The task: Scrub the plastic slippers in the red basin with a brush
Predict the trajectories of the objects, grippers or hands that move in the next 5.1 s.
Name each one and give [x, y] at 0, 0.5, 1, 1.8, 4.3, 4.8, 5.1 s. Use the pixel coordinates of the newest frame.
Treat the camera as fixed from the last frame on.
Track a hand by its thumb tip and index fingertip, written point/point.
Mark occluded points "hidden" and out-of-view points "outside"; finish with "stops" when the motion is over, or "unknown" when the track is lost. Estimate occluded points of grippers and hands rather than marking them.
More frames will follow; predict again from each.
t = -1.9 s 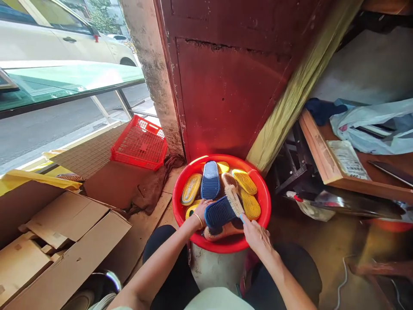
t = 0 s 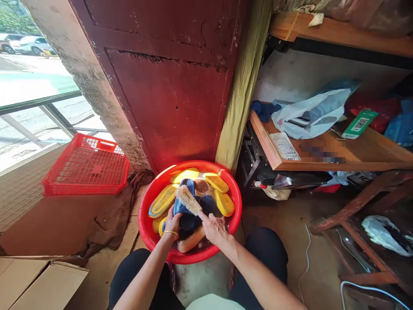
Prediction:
scrub brush with light blue handle: [191, 203] [200, 192] [212, 193] [209, 197] [220, 210] stops
blue plastic slipper: [185, 198] [188, 206] [191, 207] [171, 202] [170, 200] [172, 197] [172, 195]
dark smartphone: [323, 155] [323, 155] [323, 155] [323, 155] [291, 126] [287, 122] [288, 123]
left hand: [183, 212]/[180, 205] [185, 211]/[188, 207] [185, 213]/[186, 202] [160, 207]/[157, 201] [162, 208]/[158, 207] [161, 208]/[157, 208] unknown
right hand: [206, 224]/[200, 212] [209, 213]/[206, 202] [218, 214]/[214, 204] [217, 216]/[215, 205] [281, 136]/[305, 125] [277, 134]/[302, 122] [275, 134]/[302, 122]

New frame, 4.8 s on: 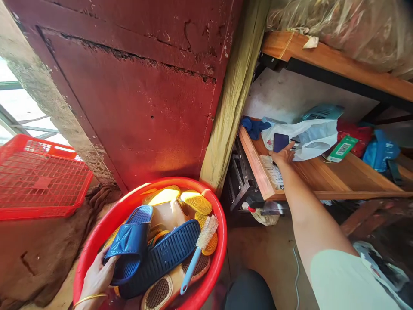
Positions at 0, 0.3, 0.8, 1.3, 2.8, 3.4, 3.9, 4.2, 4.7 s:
scrub brush with light blue handle: [201, 245] [201, 245] [201, 245] [205, 241] [151, 239] [187, 213] [191, 219] [193, 225] [185, 229]
blue plastic slipper: [131, 242] [130, 240] [128, 236] [125, 264] [119, 259] [104, 256] [88, 279] stops
blue plastic slipper: [163, 257] [163, 257] [163, 257] [163, 257] [163, 257] [163, 257] [159, 246] [158, 240] [170, 239]
right hand: [269, 155]/[296, 145] [268, 155]/[296, 145] [258, 192]/[260, 177] [188, 274]/[190, 268] [157, 263]/[153, 247] [187, 239]/[189, 219] [191, 247]/[194, 229] [195, 251]/[196, 231] [190, 256]/[186, 241]

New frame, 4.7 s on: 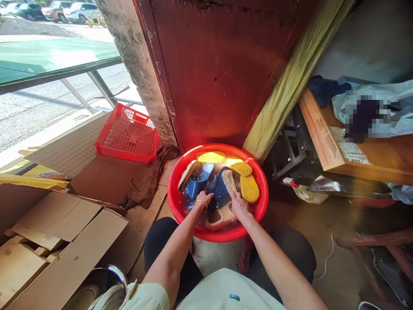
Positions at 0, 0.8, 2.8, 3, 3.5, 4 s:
scrub brush with light blue handle: [230, 185] [224, 188] hidden [238, 179] [232, 180] [259, 169]
blue plastic slipper: [220, 189] [218, 187] [204, 174] [204, 171] [202, 174] [203, 177]
left hand: [213, 196]/[210, 194] [214, 197]/[211, 195] [200, 185]/[200, 174] [207, 191]/[202, 180] [209, 192]/[205, 185] [210, 192]/[205, 181]

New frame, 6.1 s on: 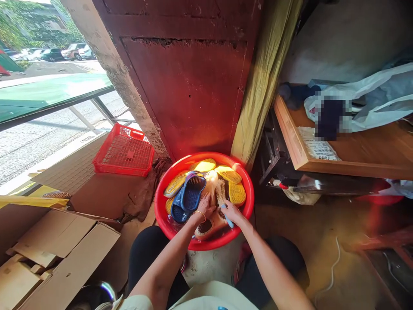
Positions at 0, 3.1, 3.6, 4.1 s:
scrub brush with light blue handle: hidden [216, 193] [218, 230] [222, 236]
left hand: [218, 207]/[213, 193] [210, 214]/[208, 199] [207, 214]/[203, 200] [206, 212]/[204, 201]

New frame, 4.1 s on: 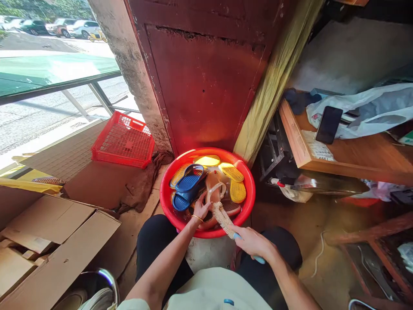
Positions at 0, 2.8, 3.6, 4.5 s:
scrub brush with light blue handle: [227, 225] [240, 204] [244, 202] [234, 189]
tan plastic slipper: [214, 189] [184, 168] stops
yellow child's slipper: [232, 172] [232, 172] [232, 170] [218, 194]
left hand: [212, 203]/[209, 194] [184, 180]/[182, 175] [236, 171]/[234, 173] [211, 191]/[213, 188]
right hand: [238, 239]/[227, 226] [242, 210]/[242, 203] [247, 208]/[246, 204] [235, 205]/[234, 195]

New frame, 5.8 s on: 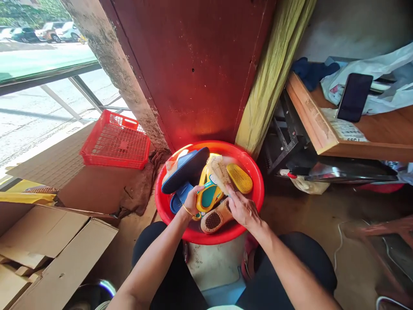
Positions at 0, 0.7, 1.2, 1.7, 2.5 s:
scrub brush with light blue handle: [222, 180] [224, 198] [243, 184] [261, 172] [234, 172]
yellow child's slipper: [208, 188] [198, 184] [191, 181] [197, 181] [197, 181]
yellow child's slipper: [239, 178] [239, 178] [239, 178] [239, 178] [222, 168]
right hand: [234, 197]/[230, 182] [222, 204]/[218, 190] [246, 196]/[244, 184] [263, 178]/[259, 170] [244, 192]/[241, 177]

